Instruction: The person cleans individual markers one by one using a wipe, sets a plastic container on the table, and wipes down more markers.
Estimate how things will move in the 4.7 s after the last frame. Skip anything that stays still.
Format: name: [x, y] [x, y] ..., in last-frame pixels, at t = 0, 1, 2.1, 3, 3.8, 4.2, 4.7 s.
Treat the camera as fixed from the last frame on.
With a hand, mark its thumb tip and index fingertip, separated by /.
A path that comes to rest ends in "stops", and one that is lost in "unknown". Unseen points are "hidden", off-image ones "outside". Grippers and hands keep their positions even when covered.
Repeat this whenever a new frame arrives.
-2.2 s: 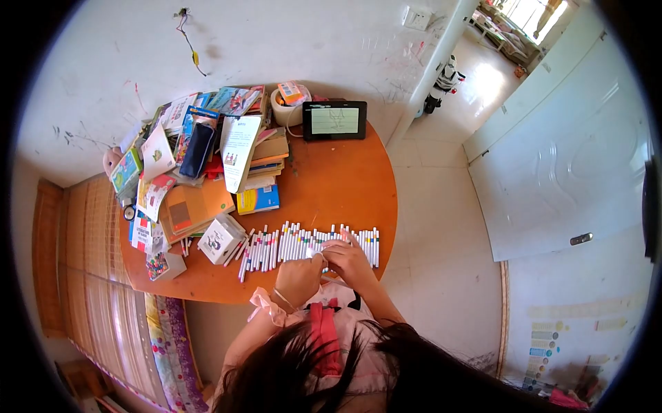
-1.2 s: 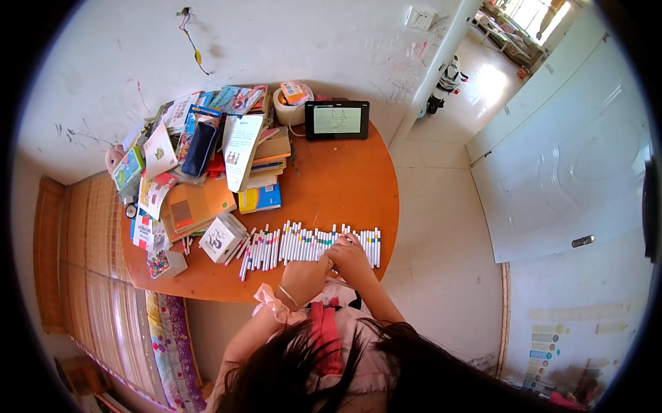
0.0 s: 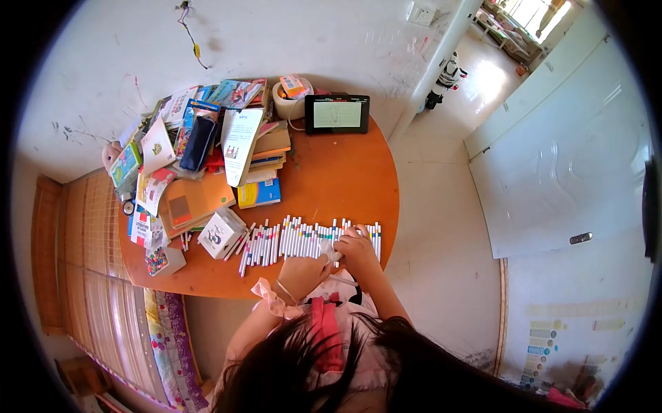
left hand: [332, 263]/[321, 264] [324, 258]/[311, 258] [321, 258]/[314, 261] [328, 251]/[320, 257] [320, 249]/[315, 254] [320, 249]/[312, 257] [313, 251]/[305, 259]

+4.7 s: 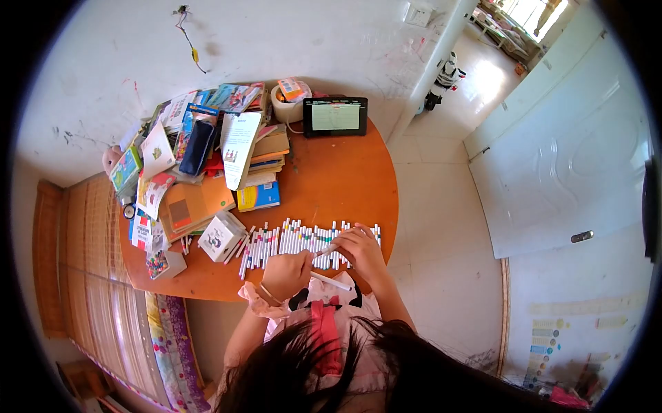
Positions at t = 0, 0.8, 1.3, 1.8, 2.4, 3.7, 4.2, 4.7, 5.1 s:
white wipe: [332, 248] [331, 264] [331, 272] [296, 259] [302, 263] [302, 258] [313, 259] stops
white marker: [322, 253] [316, 254] [311, 247] [291, 236] hidden hidden hidden hidden hidden
white marker with purple band: [330, 281] [319, 275] [282, 277] [253, 277] [269, 263] [295, 259] [323, 249] [317, 250] [308, 250]
left hand: [312, 253]/[304, 261] [307, 259]/[298, 262] [268, 260]/[263, 260] [244, 283]/[241, 287] [274, 260]/[275, 260] [296, 255]/[292, 236] [291, 259]/[290, 265] [296, 257]/[292, 266] [300, 257]/[295, 264]
right hand: [338, 246]/[336, 238] [333, 250]/[327, 241] [319, 257]/[324, 254] [279, 241]/[288, 244] [309, 233]/[295, 238] [309, 258]/[310, 253] [315, 251]/[319, 241] [307, 260]/[303, 255] [306, 256]/[302, 256]

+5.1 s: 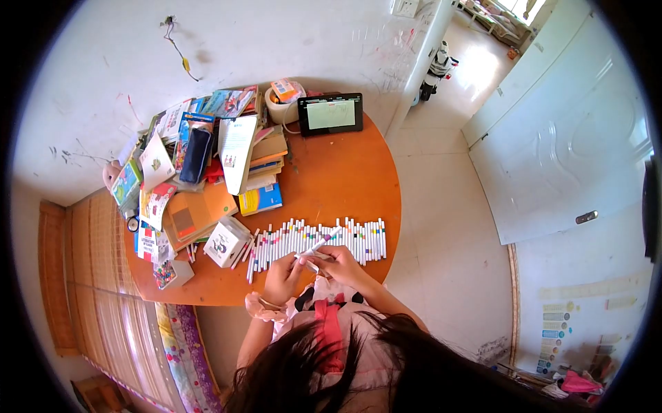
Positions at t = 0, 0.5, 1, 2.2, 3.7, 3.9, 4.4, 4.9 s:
white wipe: [314, 261] [312, 253] [310, 251] [388, 255] [333, 192] stops
left hand: [304, 256]/[300, 264] [302, 259]/[298, 269] [290, 255]/[291, 268] [276, 253]/[268, 255] outside outside outside [325, 300]/[333, 285]
right hand: [311, 256]/[306, 256] [318, 246]/[315, 243] [313, 251]/[308, 244] [385, 241]/[384, 240] [557, 394]/[572, 403] unknown

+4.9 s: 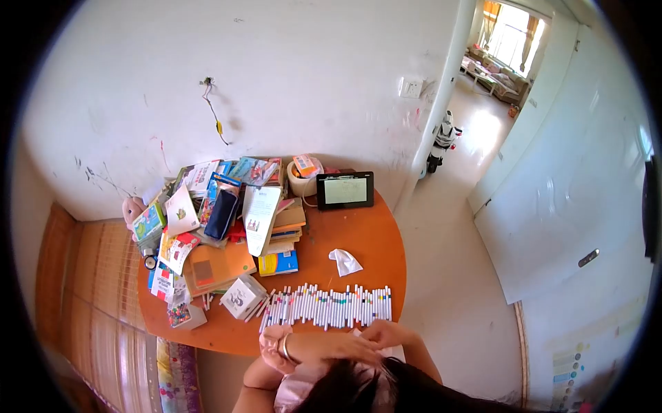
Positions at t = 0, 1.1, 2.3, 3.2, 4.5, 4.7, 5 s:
white wipe: [345, 262] [345, 262] [345, 262] [345, 262] [341, 253] [344, 255] [360, 254]
plastic container with hinged lid: [244, 297] [239, 289] [318, 269] [319, 255] stops
white marker with orange band: hidden hidden [257, 284] [257, 284] [255, 283] [257, 292] [260, 304]
left hand: [337, 346]/[344, 335] [246, 293]/[216, 276] [307, 305]/[283, 288] [258, 313]/[252, 311] [262, 280]/[233, 286] [258, 283]/[238, 279] [249, 286]/[244, 277]
right hand: [370, 347]/[366, 345] [362, 331]/[364, 325] [329, 260]/[335, 262] [322, 254]/[330, 253] [350, 257]/[360, 251] [354, 261]/[358, 257] [362, 263]/[368, 262]

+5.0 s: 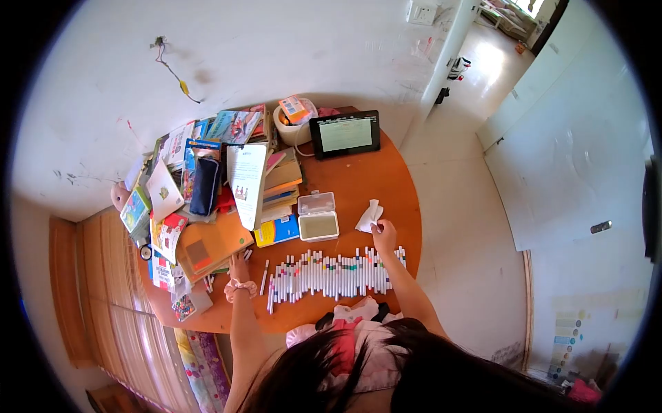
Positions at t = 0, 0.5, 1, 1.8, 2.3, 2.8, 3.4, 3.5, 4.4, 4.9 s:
white wipe: [369, 217] [381, 246] [383, 250] [384, 255] [387, 256] [393, 250] [375, 304] [369, 304] hidden hidden
bunch of white markers: [240, 258] [239, 259] [235, 264] [202, 279] [200, 278] [205, 285] [291, 269] [324, 264] [351, 287] [360, 218]
left hand: [249, 257]/[242, 248] [247, 259]/[236, 253] [240, 276]/[230, 272] [224, 274]/[219, 277] [217, 272]/[214, 276] [214, 282]/[216, 287] [295, 286]/[297, 281] [328, 282]/[330, 277] [357, 307]/[356, 304] [340, 291]/[346, 295]
right hand: [372, 221]/[378, 220] [384, 250]/[388, 249] [385, 256]/[390, 254] [388, 259]/[392, 257] [389, 262]/[393, 261] [392, 257]/[394, 256] [363, 272]/[354, 266] [354, 275]/[342, 266] [344, 300]/[344, 295] [363, 224]/[368, 215]

